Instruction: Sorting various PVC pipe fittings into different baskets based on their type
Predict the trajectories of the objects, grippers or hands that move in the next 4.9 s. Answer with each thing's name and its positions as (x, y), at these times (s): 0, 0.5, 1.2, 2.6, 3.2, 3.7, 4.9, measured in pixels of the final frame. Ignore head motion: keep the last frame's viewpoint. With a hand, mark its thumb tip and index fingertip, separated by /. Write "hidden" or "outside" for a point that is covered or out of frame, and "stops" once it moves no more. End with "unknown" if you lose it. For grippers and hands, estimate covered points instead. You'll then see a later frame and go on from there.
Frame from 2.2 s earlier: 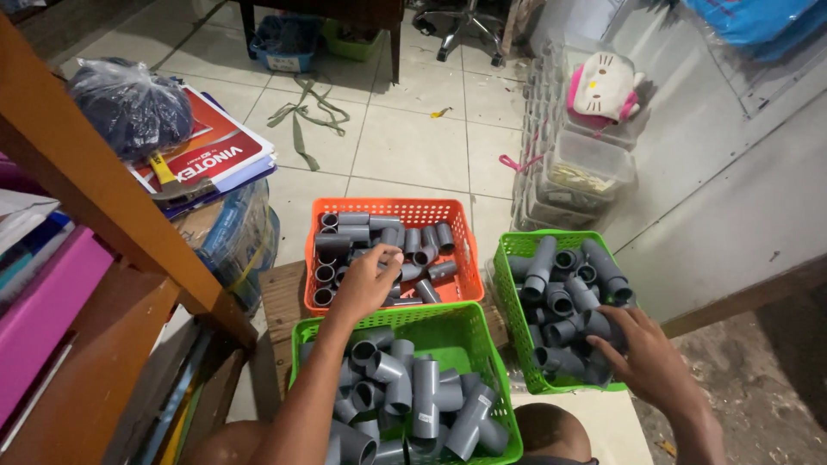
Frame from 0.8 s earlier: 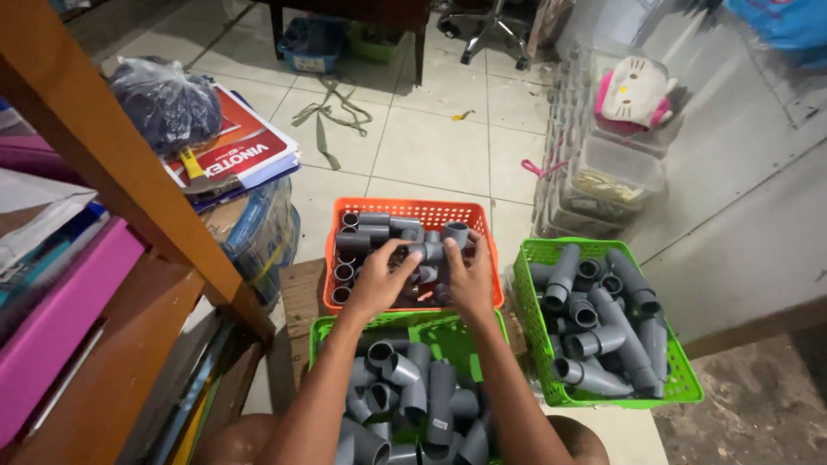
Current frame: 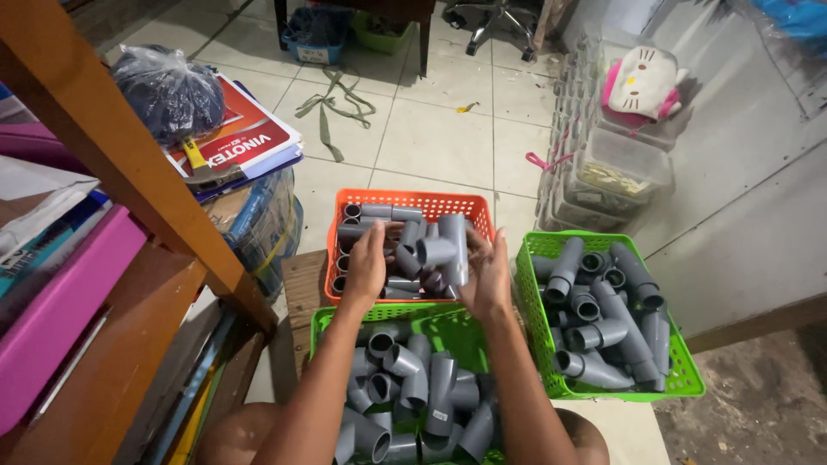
gray PVC tee fitting: (446, 251) (458, 333) stops
gray PVC tee fitting: (623, 329) (623, 329) (619, 319) (431, 232) (441, 237) (411, 253) (431, 331)
left hand: (382, 218)/(402, 221) (399, 233)/(408, 236) (410, 241)/(416, 245) (422, 246)/(416, 244) (397, 229)/(405, 217) (395, 228)/(398, 229) (350, 214)/(402, 219)
right hand: (502, 231)/(457, 223) (490, 234)/(447, 233) (618, 355)/(637, 330) (437, 254)/(451, 224) (452, 245)/(465, 223) (445, 260)/(432, 249) (519, 250)/(463, 265)

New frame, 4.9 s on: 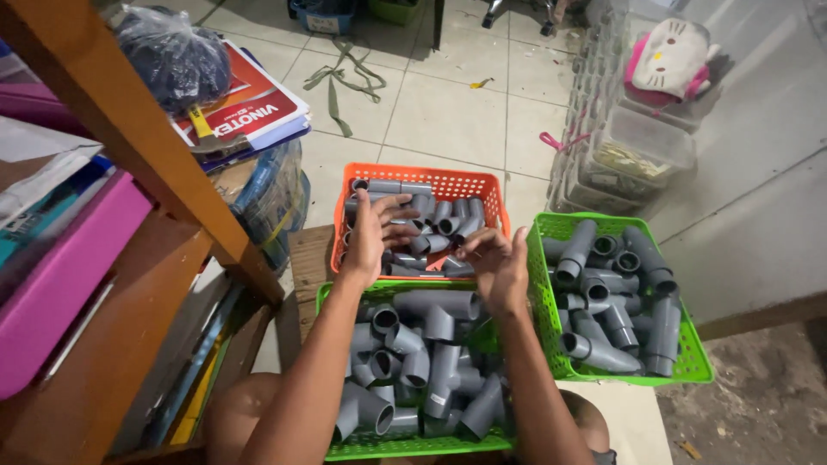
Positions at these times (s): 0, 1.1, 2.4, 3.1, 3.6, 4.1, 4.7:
gray PVC tee fitting: (647, 258) (647, 257) (425, 223) (422, 222) (458, 233) (421, 292) (382, 319)
left hand: (356, 190)/(409, 197) (434, 232)/(435, 228) (392, 201)/(399, 199) (391, 199)/(397, 203) (392, 199)/(417, 197) (382, 198)/(409, 201) (425, 221)/(430, 217)
right hand: (529, 231)/(470, 245) (642, 279)/(666, 262) (470, 223)/(455, 218) (452, 232)/(453, 215) (495, 225)/(476, 217) (501, 239)/(457, 272) (441, 256)/(427, 259)

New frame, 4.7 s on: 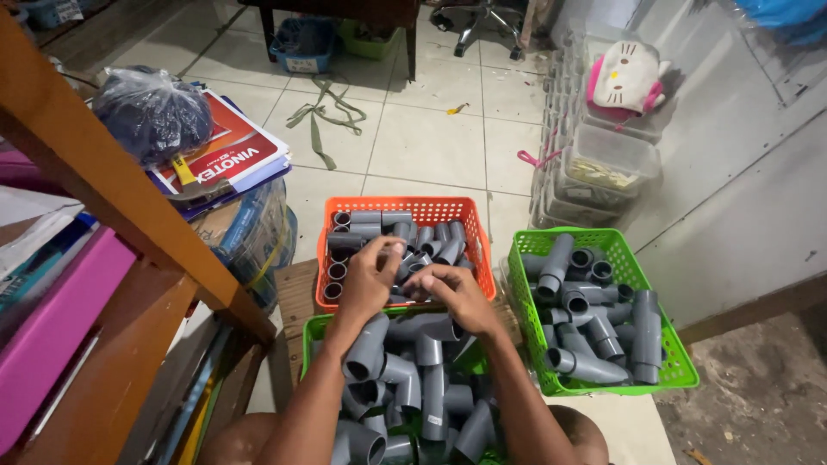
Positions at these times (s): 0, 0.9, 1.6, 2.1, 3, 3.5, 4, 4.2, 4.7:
gray PVC tee fitting: (554, 265) (554, 265) (558, 268) (561, 259) (427, 227) (436, 233) (419, 241) (423, 241) (422, 248)
left hand: (402, 247)/(407, 242) (410, 253)/(413, 249) (410, 256)/(411, 252) (406, 253)/(407, 250) (407, 249)/(406, 244) (381, 232)/(386, 220) (359, 229)/(371, 233) (368, 232)/(364, 218) (396, 247)/(397, 240)
right hand: (419, 279)/(407, 284) (441, 250)/(427, 259) (534, 271)/(564, 255) (566, 270)/(579, 264) (443, 252)/(449, 222) (456, 248)/(458, 228) (466, 242)/(445, 241) (470, 241)/(453, 239) (471, 242)/(447, 243)

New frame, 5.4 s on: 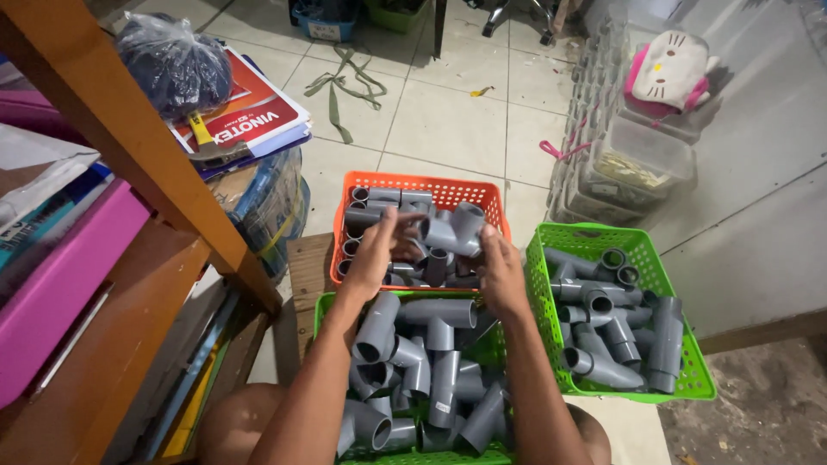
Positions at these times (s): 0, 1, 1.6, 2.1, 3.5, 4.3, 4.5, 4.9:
gray PVC tee fitting: (454, 232) (430, 424) stops
gray PVC tee fitting: (665, 341) (665, 341) (666, 322) (667, 324) (406, 218) (418, 250) (414, 231) (435, 234)
left hand: (392, 205)/(423, 215) (415, 227)/(421, 226) (416, 232)/(422, 228) (415, 231)/(422, 228) (400, 215)/(403, 220) (404, 224)/(415, 229) (389, 216)/(404, 220) (421, 228)/(422, 218)
right hand: (487, 231)/(468, 230) (589, 237)/(590, 233) (648, 321)/(679, 299) (654, 337)/(684, 319) (466, 223)/(462, 208) (500, 214)/(477, 203) (476, 221)/(461, 208) (428, 242)/(432, 218)

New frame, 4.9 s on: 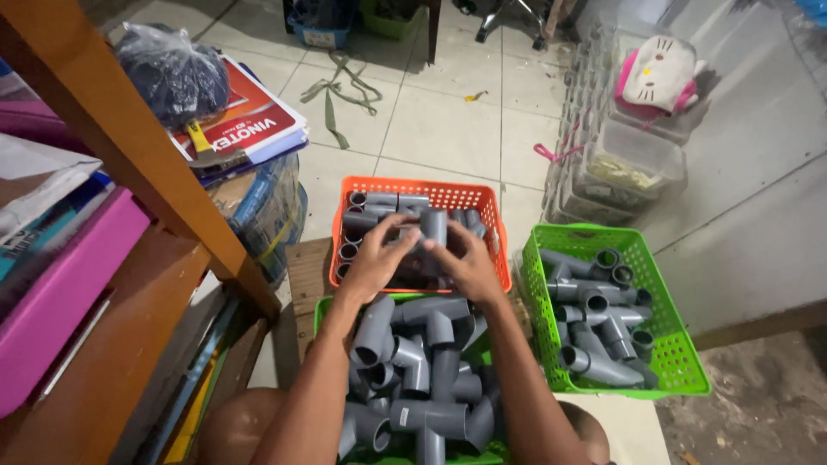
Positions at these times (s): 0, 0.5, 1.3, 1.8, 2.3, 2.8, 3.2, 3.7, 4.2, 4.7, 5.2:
gray PVC tee fitting: (432, 235) (438, 348) (417, 373) stops
gray PVC tee fitting: (593, 297) (593, 297) (593, 297) (597, 299) (651, 280) (579, 226) (430, 220) (436, 243) (423, 230) (448, 248) (467, 372)
left hand: (417, 230)/(418, 220) (403, 220)/(418, 222) (413, 233)/(419, 230) (411, 233)/(419, 230) (412, 230)/(419, 228) (413, 230)/(418, 226) (424, 231)/(419, 230) (424, 233)/(431, 234) (401, 219)/(411, 234) (408, 224)/(427, 229) (419, 234)/(426, 239)
right hand: (424, 244)/(428, 220) (448, 364)/(438, 305) (600, 321)/(613, 286) (592, 324)/(594, 287) (676, 298)/(682, 294) (605, 250)/(589, 245) (458, 228)/(455, 228) (481, 227)/(467, 211) (483, 232)/(483, 213) (477, 236)/(475, 222) (483, 398)/(491, 385)

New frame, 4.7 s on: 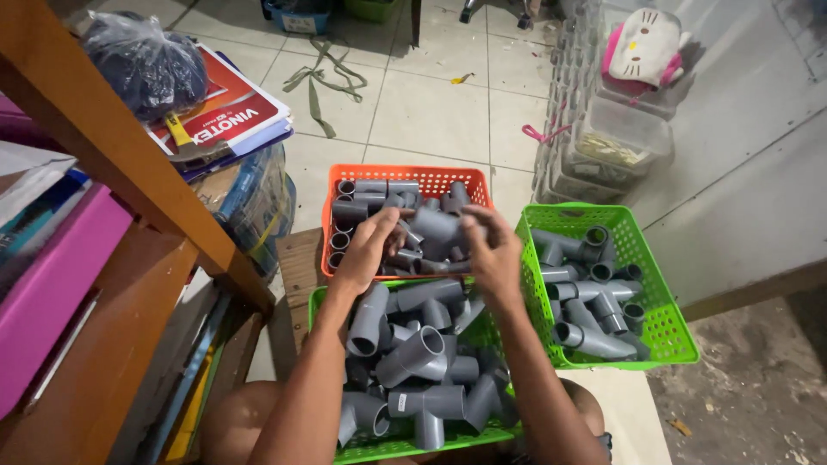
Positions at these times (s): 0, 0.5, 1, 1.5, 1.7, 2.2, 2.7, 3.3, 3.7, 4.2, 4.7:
gray PVC tee fitting: (437, 232) (460, 354) (466, 360) stops
gray PVC tee fitting: (596, 244) (596, 244) (596, 244) (591, 240) (601, 243) (632, 238) (528, 210) (419, 209) (402, 211) (403, 212) (416, 221)
left hand: (396, 211)/(415, 215) (407, 220)/(414, 225) (406, 214)/(406, 219) (404, 215)/(407, 219) (402, 217)/(408, 220) (401, 215)/(408, 219) (397, 210)/(405, 202) (389, 202)/(386, 199) (372, 198)/(373, 201) (366, 196)/(372, 201) (383, 200)/(389, 202)
right hand: (465, 219)/(463, 206) (477, 378)/(484, 365) (570, 295)/(584, 273) (572, 250)/(596, 222) (581, 254)/(596, 223) (638, 239)/(653, 229) (562, 204)/(554, 203) (459, 200)/(443, 202) (464, 207)/(468, 193) (478, 207)/(479, 196) (450, 213)/(444, 204)

